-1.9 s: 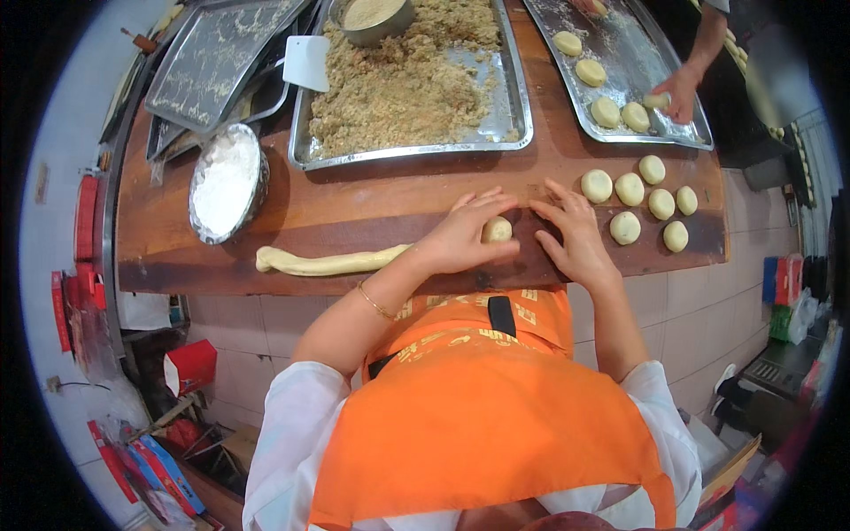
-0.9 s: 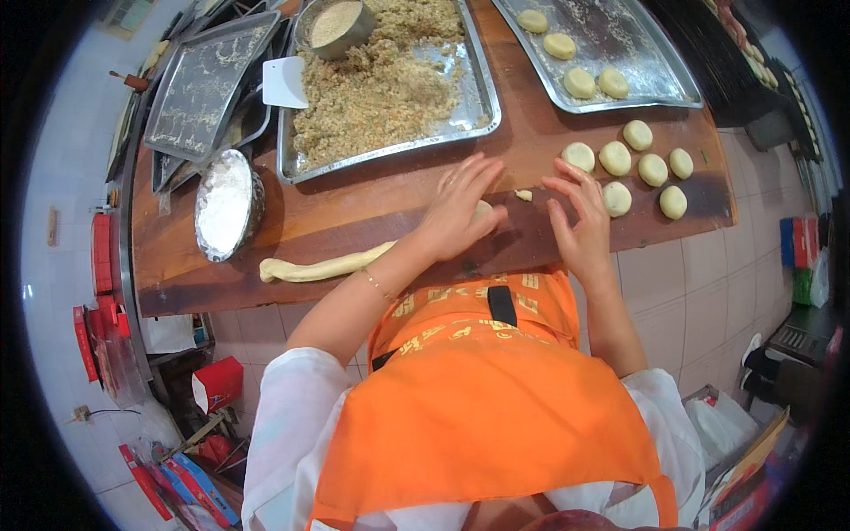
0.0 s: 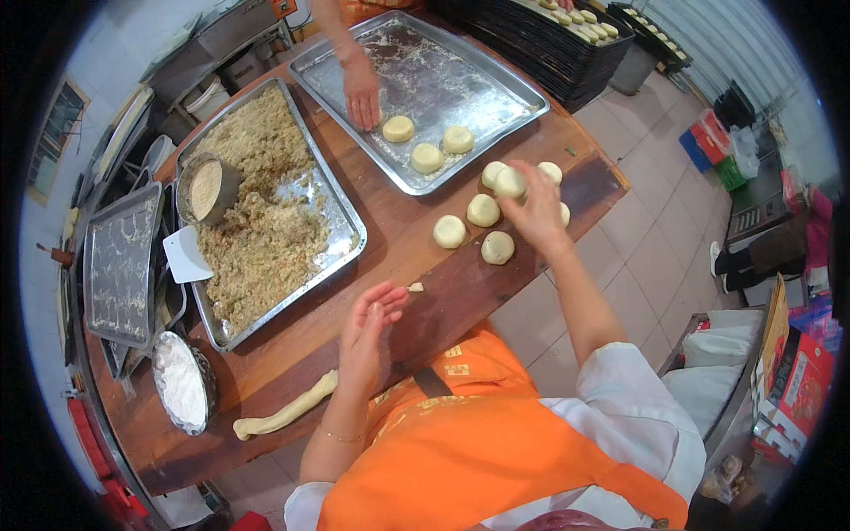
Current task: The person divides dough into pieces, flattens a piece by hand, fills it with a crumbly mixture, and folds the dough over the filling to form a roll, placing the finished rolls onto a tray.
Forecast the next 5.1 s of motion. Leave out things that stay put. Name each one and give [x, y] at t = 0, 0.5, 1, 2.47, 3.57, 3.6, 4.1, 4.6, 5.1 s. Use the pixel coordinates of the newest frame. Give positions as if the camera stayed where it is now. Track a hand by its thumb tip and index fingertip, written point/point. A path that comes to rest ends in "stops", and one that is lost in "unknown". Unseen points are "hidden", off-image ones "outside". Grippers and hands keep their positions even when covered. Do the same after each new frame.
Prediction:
long dough rope: [290, 412] [290, 412] [287, 415] [275, 414] [285, 408] [286, 408] [270, 397] [281, 393] [281, 393]
round filled dough bun: [510, 185] [511, 161] stops
pale dough piece: hidden hidden hidden [320, 356] hidden hidden hidden hidden [351, 358]
left hand: [373, 300]/[389, 285] [311, 360]/[308, 346] [318, 408]/[300, 390] [349, 345]/[337, 320] [258, 433]/[243, 406] [256, 436]/[240, 409] [247, 427]/[238, 411] [392, 298]/[380, 267] [407, 292]/[394, 247]
right hand: [504, 198]/[514, 165] [507, 167]/[507, 159] [327, 384]/[312, 367] [359, 341]/[352, 331] [329, 360]/[316, 354] [322, 369]/[306, 362] [319, 359]/[305, 352] [369, 250]/[354, 228] [385, 258]/[365, 241]

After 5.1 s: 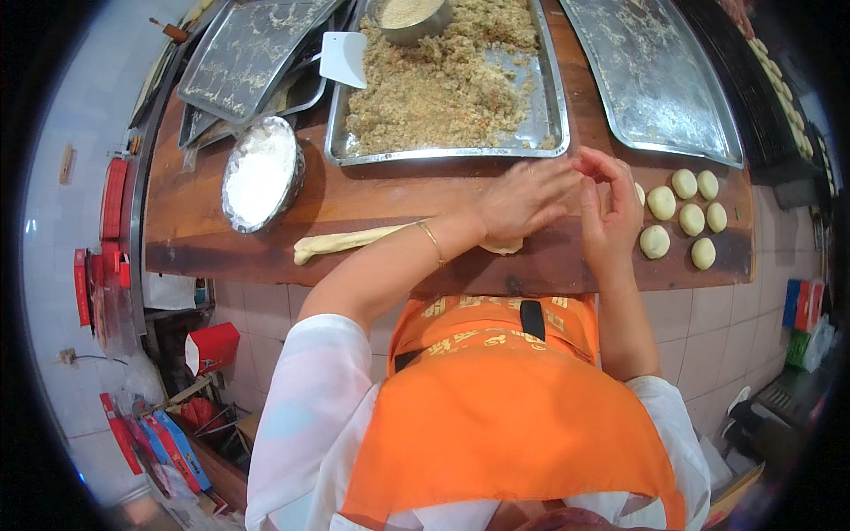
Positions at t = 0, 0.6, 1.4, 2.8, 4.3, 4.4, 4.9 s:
pale dough piece: [502, 243] [486, 223] [486, 223] [509, 241] [449, 217] [436, 214] [421, 202]
left hand: [563, 218]/[578, 171] [475, 223]/[478, 186] [441, 214]/[438, 212] [554, 227]/[567, 178] [461, 199]/[489, 188] [449, 197]/[483, 181] [427, 180]/[445, 168]
right hand: [588, 175]/[585, 148] [530, 202]/[525, 194] [453, 217]/[448, 208] [584, 175]/[579, 162] [495, 53]/[509, 61] [504, 35]/[504, 45] [496, 33]/[495, 60]

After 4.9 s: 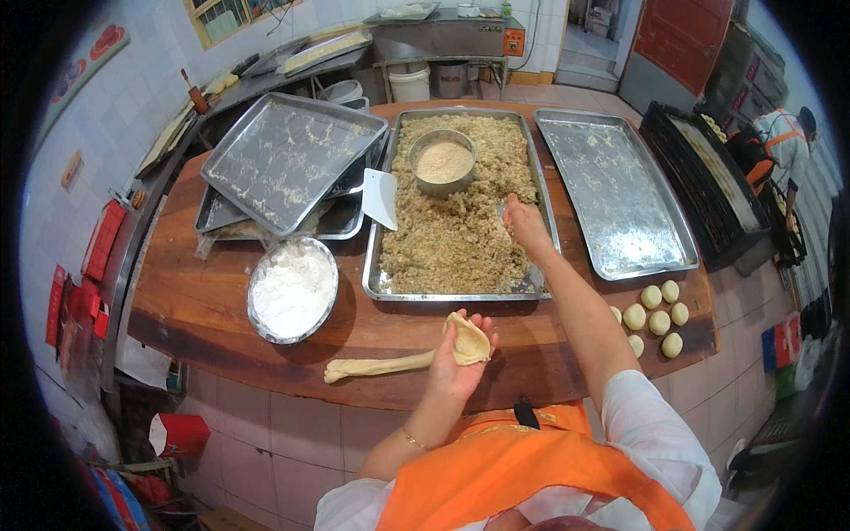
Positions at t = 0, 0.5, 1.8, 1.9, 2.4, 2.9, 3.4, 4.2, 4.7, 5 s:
pale dough piece: [467, 341] [468, 291] [477, 262] [476, 259] [475, 248] [483, 278] [486, 279] [485, 283] [485, 286] [502, 289]
left hand: [450, 323]/[463, 313] [460, 274]/[469, 268] [472, 250]/[476, 245] [474, 253]/[478, 248] [450, 232]/[480, 221] [454, 250]/[473, 256] [463, 258]/[480, 260] [467, 260]/[479, 258] [466, 264]/[486, 260] [474, 271]/[496, 257]
right hand: [507, 197]/[503, 220] [511, 199]/[507, 218] [496, 264]/[494, 241] [488, 273]/[485, 252] [486, 263]/[485, 244] [484, 278]/[481, 240] [481, 282]/[477, 249] [481, 284]/[472, 253] [485, 312]/[473, 259] [484, 298]/[478, 260]

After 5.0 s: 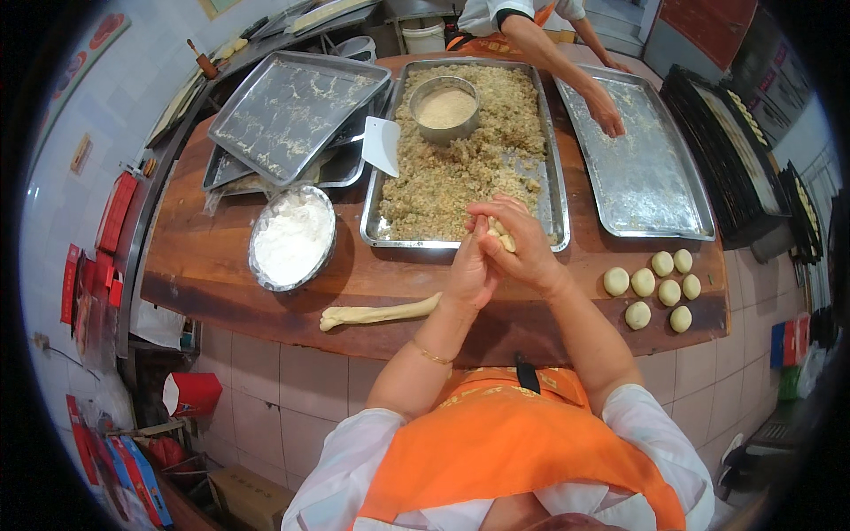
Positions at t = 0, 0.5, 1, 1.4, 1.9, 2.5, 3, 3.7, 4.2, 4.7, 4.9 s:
pale dough piece: [499, 238] [512, 244] [519, 251] [525, 262] [526, 265] [528, 271] [526, 271] [501, 251] [500, 271] [523, 307] [516, 319]
small dough scrap: hidden hidden hidden hidden hidden hidden hidden [541, 243] [526, 263] [540, 293] [547, 292]
left hand: [473, 218]/[498, 205] [483, 224]/[508, 216] [493, 229]/[522, 233] [506, 243]/[529, 241] [517, 250]/[528, 243] [514, 274]/[530, 253] [529, 275]/[531, 255] [482, 246]/[502, 237] [482, 242]/[508, 254] [539, 318]/[538, 289] [525, 325]/[527, 297]
right hand: [480, 246]/[475, 205] [493, 239]/[485, 196] [509, 237]/[487, 233] [526, 245]/[493, 243] [540, 239]/[496, 244] [559, 233]/[496, 250] [544, 238]/[498, 256] [530, 254]/[534, 245] [520, 270]/[521, 260] [533, 303]/[535, 291] [527, 316]/[526, 306]

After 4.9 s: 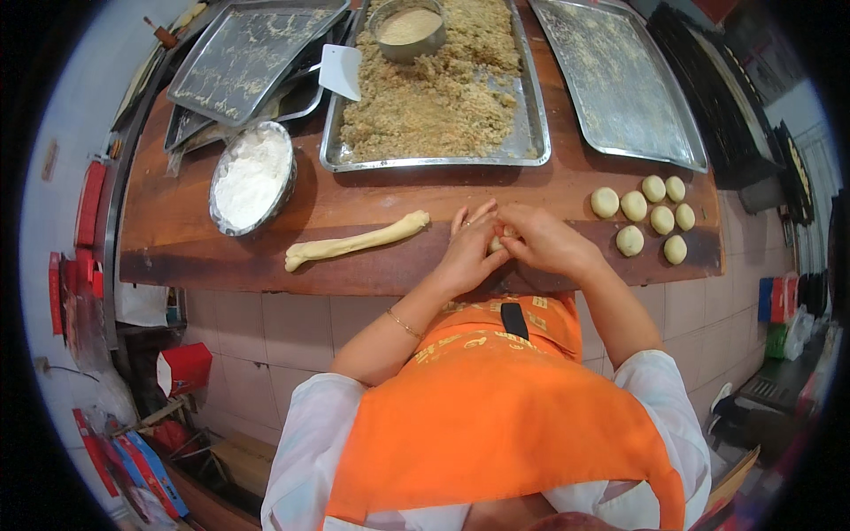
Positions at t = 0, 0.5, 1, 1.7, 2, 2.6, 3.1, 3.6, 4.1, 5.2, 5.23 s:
pale dough piece: [497, 243] [505, 243] [497, 235] [487, 224] [501, 225] [515, 239] [515, 242] [509, 241] [601, 122] [600, 131] [600, 131]
round filled dough bun: [604, 202] [604, 202] [604, 202] [604, 202] [604, 202] [604, 202] [604, 202] [604, 202] [604, 202] [627, 135] [628, 135]
left hand: [507, 249]/[508, 218] [529, 209]/[525, 181] [523, 218]/[532, 180] [486, 226]/[490, 206] [465, 191]/[508, 202] [477, 225]/[491, 234] [485, 222]/[493, 230] [456, 225]/[465, 227] [429, 231]/[442, 232] [433, 221]/[447, 226] [433, 219]/[446, 225]
right hand: [508, 237]/[507, 225] [562, 206]/[561, 182] [569, 207]/[564, 190] [542, 227]/[539, 206] [501, 250]/[508, 200] [515, 263]/[517, 218] [525, 262]/[527, 218] [508, 268]/[497, 232] [595, 133]/[593, 111] [619, 142]/[622, 124] [620, 139]/[624, 121]

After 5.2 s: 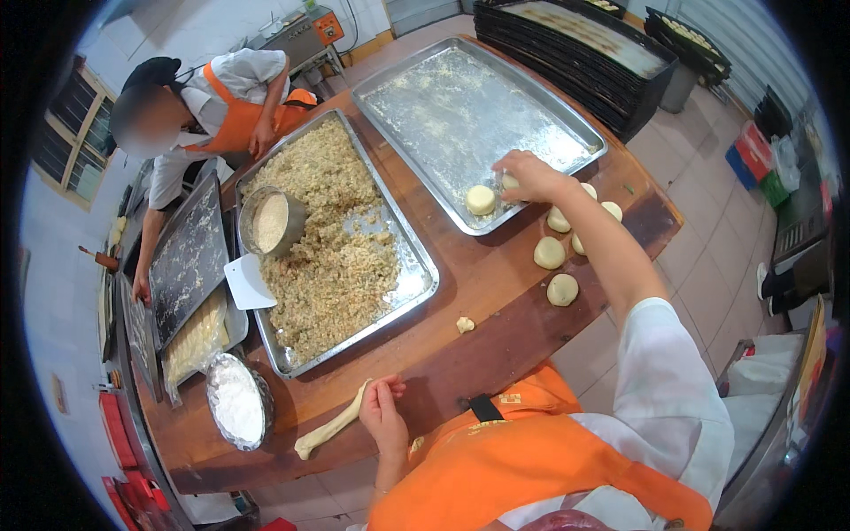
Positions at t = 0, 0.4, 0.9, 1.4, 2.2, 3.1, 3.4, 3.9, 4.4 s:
round filled dough bun: [549, 252] [541, 256] [539, 158] [545, 164] stops
round filled dough bun: [558, 220] [558, 220] [558, 220] [559, 219] [567, 150] stops
round filled dough bun: [578, 244] [578, 244] [578, 244] [578, 244] [578, 244] [581, 243] [523, 195] [452, 171] [453, 172]
left hand: [381, 383]/[395, 379] [397, 374]/[411, 370] [390, 372]/[401, 368] [392, 370]/[405, 368] [382, 369]/[393, 367] [398, 371]/[409, 369] [392, 370]/[403, 368] [367, 381]/[379, 377] [383, 369]/[397, 366]
right hand: [505, 189]/[498, 169] [538, 273]/[533, 250] [538, 169]/[529, 149] [563, 238]/[560, 211] [566, 159]/[561, 146] [589, 257]/[577, 233] [527, 213]/[513, 183] [456, 175]/[446, 152] [582, 213]/[586, 190]

